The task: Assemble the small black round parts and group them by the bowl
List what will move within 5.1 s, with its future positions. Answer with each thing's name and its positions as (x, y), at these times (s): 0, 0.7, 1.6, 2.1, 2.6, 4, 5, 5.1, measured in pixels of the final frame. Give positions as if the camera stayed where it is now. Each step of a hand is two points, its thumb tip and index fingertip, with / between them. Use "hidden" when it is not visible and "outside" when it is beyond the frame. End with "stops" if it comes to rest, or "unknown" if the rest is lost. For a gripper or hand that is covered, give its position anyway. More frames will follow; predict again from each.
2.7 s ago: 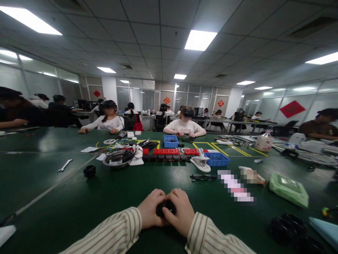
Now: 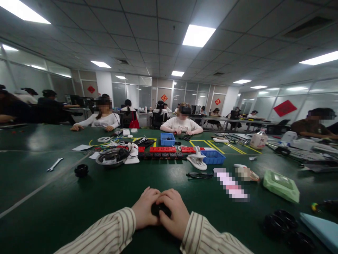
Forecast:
left hand: (161, 220)/(164, 204) (164, 221)/(165, 202) (164, 223)/(164, 203) (165, 227)/(165, 199) (159, 217)/(165, 204) (158, 213)/(161, 202) (164, 222)/(166, 202) (164, 226)/(165, 200)
right hand: (163, 213)/(158, 206) (160, 209)/(163, 200) (158, 209)/(163, 201) (160, 209)/(163, 196) (153, 216)/(161, 202) (156, 211)/(163, 198) (165, 209)/(156, 204) (165, 210)/(157, 200)

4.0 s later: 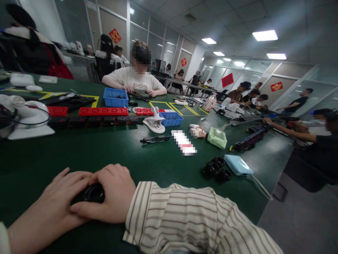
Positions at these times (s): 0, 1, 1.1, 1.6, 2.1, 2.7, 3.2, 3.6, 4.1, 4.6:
black round threaded part: (91, 195) (79, 204) (79, 207) (95, 193) (86, 179) (83, 179) (90, 180) stops
smartphone with lit screen: (183, 143) (183, 143) (183, 143) (183, 143) (183, 143) (183, 143) (183, 143) (183, 143) (180, 141) (190, 132)
left hand: (88, 201)/(95, 185) (95, 212)/(100, 185) (95, 217)/(99, 183) (98, 207)/(95, 189) (91, 194)/(97, 165) (93, 193)/(95, 167) (93, 189)/(96, 172) (98, 187)/(96, 171) stops
right hand: (69, 213)/(90, 185) (88, 204)/(68, 204) (86, 207)/(69, 197) (80, 199)/(96, 182) (83, 182)/(83, 157) (85, 184)/(76, 166) (81, 186)/(81, 173) (168, 133)/(181, 125) (177, 146)/(189, 139) (185, 144)/(204, 127)

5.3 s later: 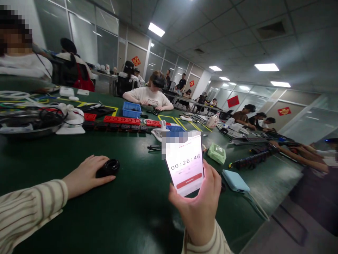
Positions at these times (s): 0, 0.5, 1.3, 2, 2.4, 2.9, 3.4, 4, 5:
black round threaded part: (108, 168) (109, 169) (104, 170) (100, 170) (102, 163) (104, 162) (98, 167) (102, 164) (105, 165)
smartphone with lit screen: (185, 164) (184, 165) (183, 152) (189, 159) stops
left hand: (115, 176)/(112, 163) (116, 176)/(113, 164) (114, 177)/(112, 166) (113, 181)/(113, 165) (107, 174)/(111, 165) (102, 184)/(109, 161) (109, 179)/(109, 166) (108, 180)/(110, 166) (109, 182)/(110, 165)
right hand: (177, 180)/(204, 159) (176, 181)/(203, 159) (178, 158)/(192, 151) (134, 145)/(146, 135) (101, 168)/(112, 161) (104, 169)/(107, 150) (108, 168)/(101, 159) (105, 169)/(103, 162) (100, 170)/(111, 160)

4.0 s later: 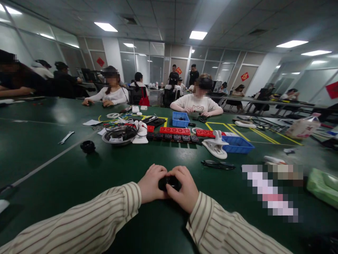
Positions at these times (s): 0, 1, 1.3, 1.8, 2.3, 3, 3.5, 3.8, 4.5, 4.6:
black round threaded part: (169, 183) (170, 185) (164, 191) (170, 187) (168, 192) (167, 192) (164, 184) (132, 164) (98, 154) (98, 154)
black plastic ring: hidden hidden hidden hidden hidden hidden (183, 174) (180, 172) (173, 176) (171, 178)
left hand: (169, 195)/(169, 180) (170, 198)/(170, 179) (166, 197)/(173, 187) (170, 200)/(171, 184) (165, 197)/(172, 182) (165, 196)/(171, 184) (168, 192)/(167, 179) (138, 167)/(135, 163) (129, 163)/(124, 150) (153, 182)/(152, 160)
right hand: (169, 186)/(166, 178) (165, 186)/(172, 176) (165, 199)/(160, 195) (161, 191)/(170, 179) (168, 200)/(163, 177) (164, 200)/(161, 184) (177, 171)/(174, 165) (174, 171)/(174, 166) (168, 179)/(172, 167) (167, 182)/(171, 170)

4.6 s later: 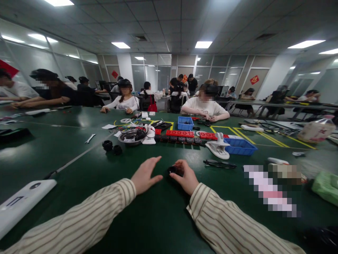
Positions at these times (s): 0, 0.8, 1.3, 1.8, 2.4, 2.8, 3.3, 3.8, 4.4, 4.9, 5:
black round threaded part: (322, 241) (322, 241) (322, 241) (322, 241) (322, 241) (322, 241) (322, 241) (322, 241) (227, 221) (172, 175) (172, 175)
left hand: (160, 173)/(159, 156) (115, 146)/(110, 135) (119, 146)/(113, 138) (119, 147)/(119, 141) (120, 148)/(120, 143) (121, 143)/(115, 138) (177, 215)/(184, 187) unknown
right hand: (172, 174)/(175, 165) (172, 170)/(172, 167) (173, 171)/(173, 167) (173, 172)/(172, 169) (172, 173)/(171, 171) (173, 173)/(172, 171) (193, 164)/(191, 158) outside/(333, 222) (226, 227)/(223, 208) (173, 178)/(174, 170) (173, 179)/(175, 170)

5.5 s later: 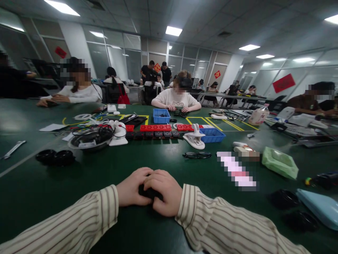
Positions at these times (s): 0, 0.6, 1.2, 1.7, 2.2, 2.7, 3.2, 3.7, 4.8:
left hand: (150, 200)/(158, 186) (152, 196)/(155, 182) (155, 207)/(153, 177) (151, 199)/(153, 188) (156, 210)/(155, 180) (152, 199)/(157, 185) (155, 209)/(155, 181) (151, 203)/(155, 191) (154, 205)/(159, 181)
right hand: (151, 201)/(144, 192) (146, 194)/(148, 181) (143, 199)/(149, 176) (152, 199)/(145, 194) (146, 191)/(153, 175) (153, 200)/(143, 198) (142, 198)/(153, 180) (155, 202)/(148, 202) (150, 202)/(145, 191)

